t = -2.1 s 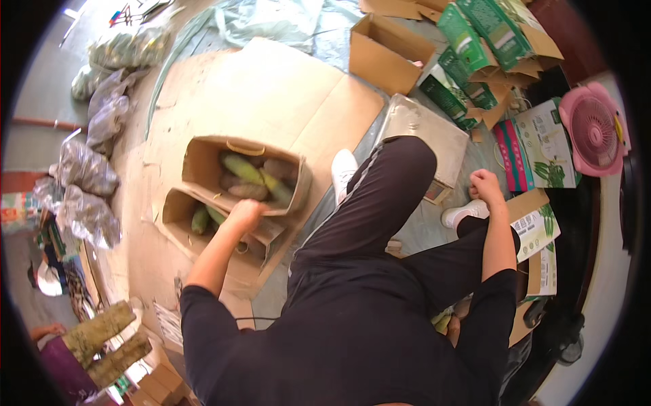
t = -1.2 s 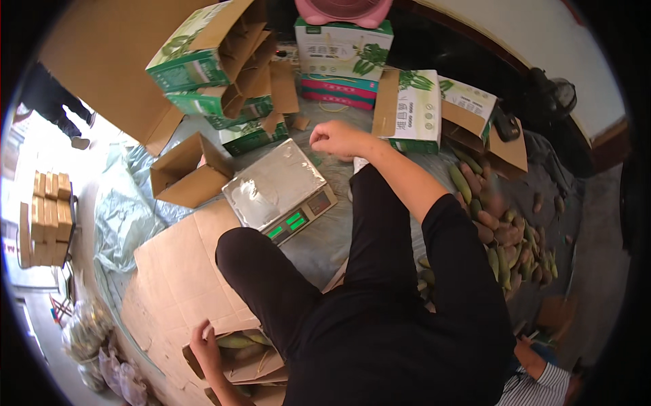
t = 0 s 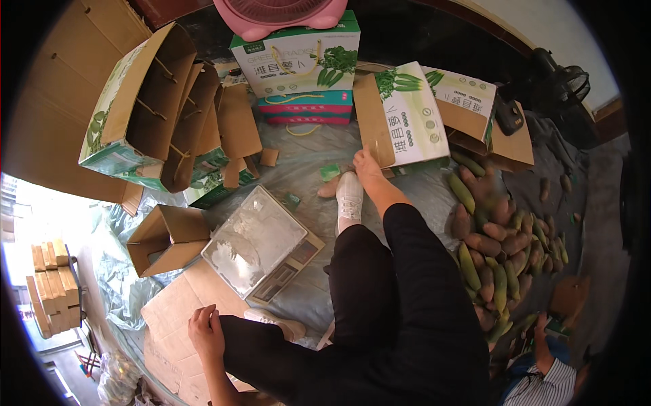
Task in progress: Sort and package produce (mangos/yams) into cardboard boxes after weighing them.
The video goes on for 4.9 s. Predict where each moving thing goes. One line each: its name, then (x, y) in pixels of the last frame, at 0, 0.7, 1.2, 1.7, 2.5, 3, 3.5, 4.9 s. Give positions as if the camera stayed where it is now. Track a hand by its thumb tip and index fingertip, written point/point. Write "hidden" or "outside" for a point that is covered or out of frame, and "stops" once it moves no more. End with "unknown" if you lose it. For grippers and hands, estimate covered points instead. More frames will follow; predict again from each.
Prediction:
green and white gift box with yellow handles: (402, 117) (419, 136) (401, 187) (246, 397) (241, 266) (246, 268) (252, 256) (251, 255)
green and white gift box with yellow handles: (463, 108) (463, 108) (463, 108) (463, 108) (463, 108) (453, 107) (447, 105) (420, 124)
left hand: (215, 313)/(214, 309) (214, 315)/(213, 311) (213, 321)/(210, 314) (187, 320)/(140, 323) (223, 313)/(220, 308) (235, 303)/(234, 303) (241, 303)/(239, 301) (240, 306)/(239, 303)
right hand: (366, 173)/(360, 164) (443, 159)/(448, 154) (470, 172)/(473, 163) (289, 388)/(281, 383) (360, 149)/(357, 134) (475, 135)/(476, 133) (468, 126)/(469, 125) (394, 165)/(397, 162)

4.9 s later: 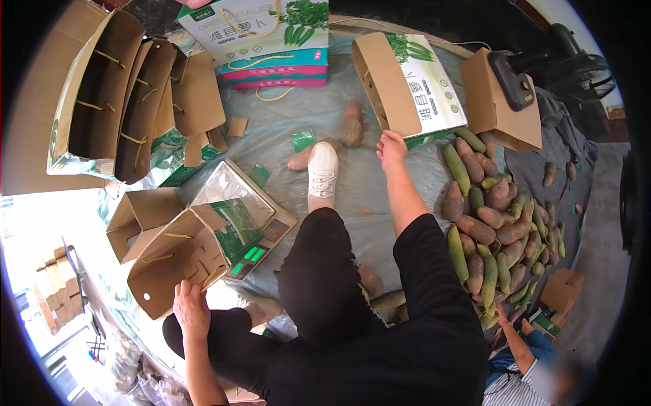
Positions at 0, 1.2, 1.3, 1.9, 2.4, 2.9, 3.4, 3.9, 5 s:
green and white gift box with yellow handles: (409, 87) (391, 122) stops
reddish-brown sweet potato: (352, 123) (387, 184) (388, 183) (220, 204) (218, 227) (217, 240) stops
left hand: (202, 296)/(200, 293) (213, 285)/(213, 282) (215, 283)/(215, 280) (208, 285)/(203, 277) (209, 285)/(202, 278) (206, 286)/(198, 271) (199, 302)/(186, 286) (202, 298)/(190, 283) (196, 296)/(194, 290)
right hand: (378, 132)/(382, 129) (390, 192)/(389, 193) (392, 191)/(391, 192) (254, 212)/(243, 152) (230, 229)/(219, 217) (345, 200)/(340, 183) (393, 286)/(390, 274) (400, 295)/(396, 280) (396, 231)/(398, 207)

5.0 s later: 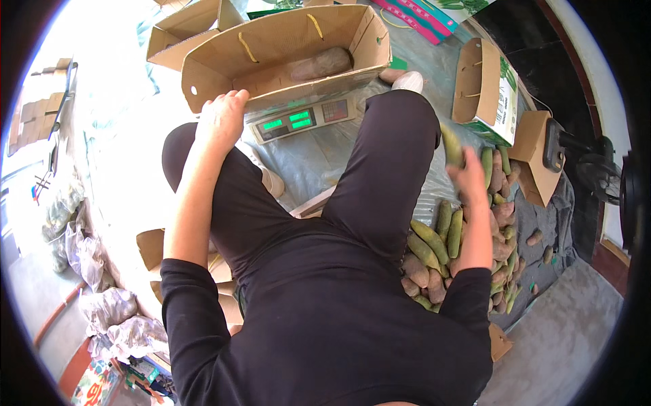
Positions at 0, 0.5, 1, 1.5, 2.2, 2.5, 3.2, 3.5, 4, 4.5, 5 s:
long green radish: (452, 145) (267, 49) (265, 81) stops
reddish-brown sweet potato: hidden hidden hidden hidden (413, 177) (438, 102) (303, 66) stops
right hand: (449, 167)/(459, 150) (304, 62)/(300, 35) (441, 118)/(443, 110) (382, 225)/(387, 222) (407, 188)/(410, 189) (432, 125)/(446, 105) (385, 54)/(389, 39) (440, 134)/(444, 129) (394, 214)/(396, 210) (409, 233)/(415, 222) (413, 233)/(413, 226)

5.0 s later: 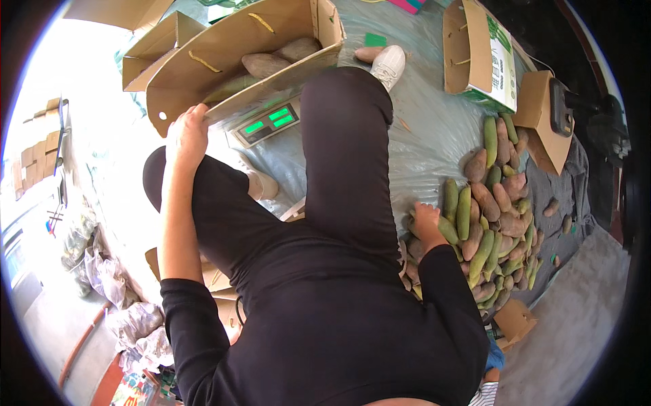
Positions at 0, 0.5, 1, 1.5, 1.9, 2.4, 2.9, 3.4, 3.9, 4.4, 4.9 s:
long green radish: (442, 227) (435, 180) (434, 41) (258, 90) hidden hidden hidden hidden hidden hidden hidden
reddish-brown sweet potato: hidden hidden hidden hidden hidden (404, 181) (401, 176) (418, 135) (309, 5) (262, 51) (262, 51)
right hand: (418, 217)/(418, 209) (434, 179)/(439, 165) (481, 65)/(508, 48) (380, 42)/(379, 30) (393, 142)/(394, 137) (384, 180)/(388, 173) (381, 178)/(380, 171) (426, 125)/(436, 118) (269, 0)/outside (415, 96)/(419, 85) (401, 184)/(411, 176)

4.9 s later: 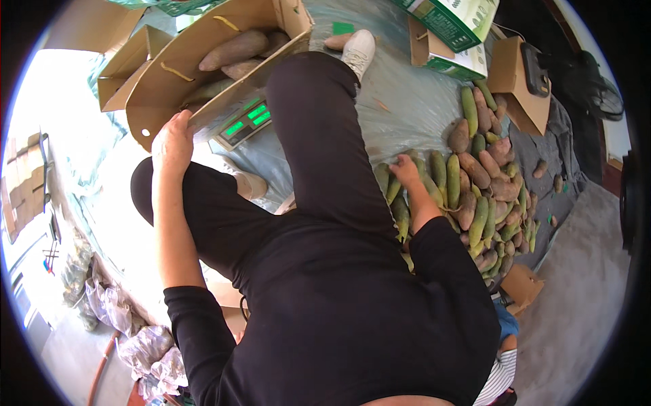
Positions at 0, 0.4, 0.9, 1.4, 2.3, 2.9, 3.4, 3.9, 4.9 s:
long green radish: (381, 179) (384, 171) (397, 134) (417, 64) (212, 95) stops
right hand: (390, 166)/(398, 156) (378, 182)/(388, 159) (377, 175)/(380, 166) (439, 76)/(454, 60) (376, 95)/(375, 85) (383, 148)/(387, 136) (399, 169)/(413, 163) (385, 167)/(402, 161) (420, 144)/(441, 146)

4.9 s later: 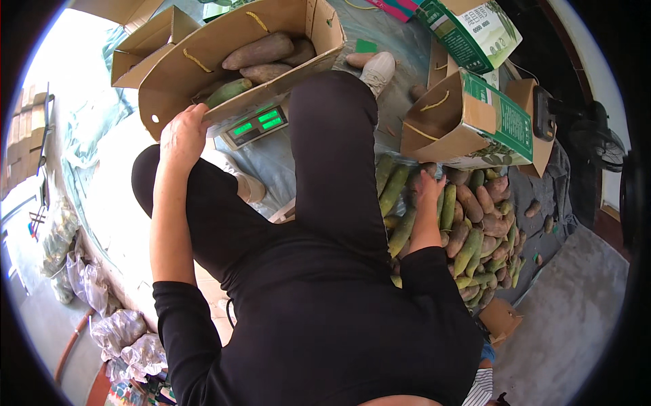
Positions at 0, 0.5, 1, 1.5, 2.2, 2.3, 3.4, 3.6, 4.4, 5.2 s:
green and white gift box with yellow handles: (470, 124) (469, 110) (479, 130) (537, 139) (502, 24) stops
long green radish: (394, 190) (394, 190) (394, 190) (394, 190) (394, 190) (394, 190) (403, 159) (410, 112) (239, 71) (239, 71)
right hand: (421, 171)/(441, 176) (412, 142)/(439, 153) (453, 176)/(466, 177) (499, 192)/(500, 185) (432, 126)/(434, 125) (419, 137)/(424, 137) (394, 175)/(400, 171) (402, 135)/(413, 122) (393, 97)/(394, 88) (380, 174)/(377, 169)

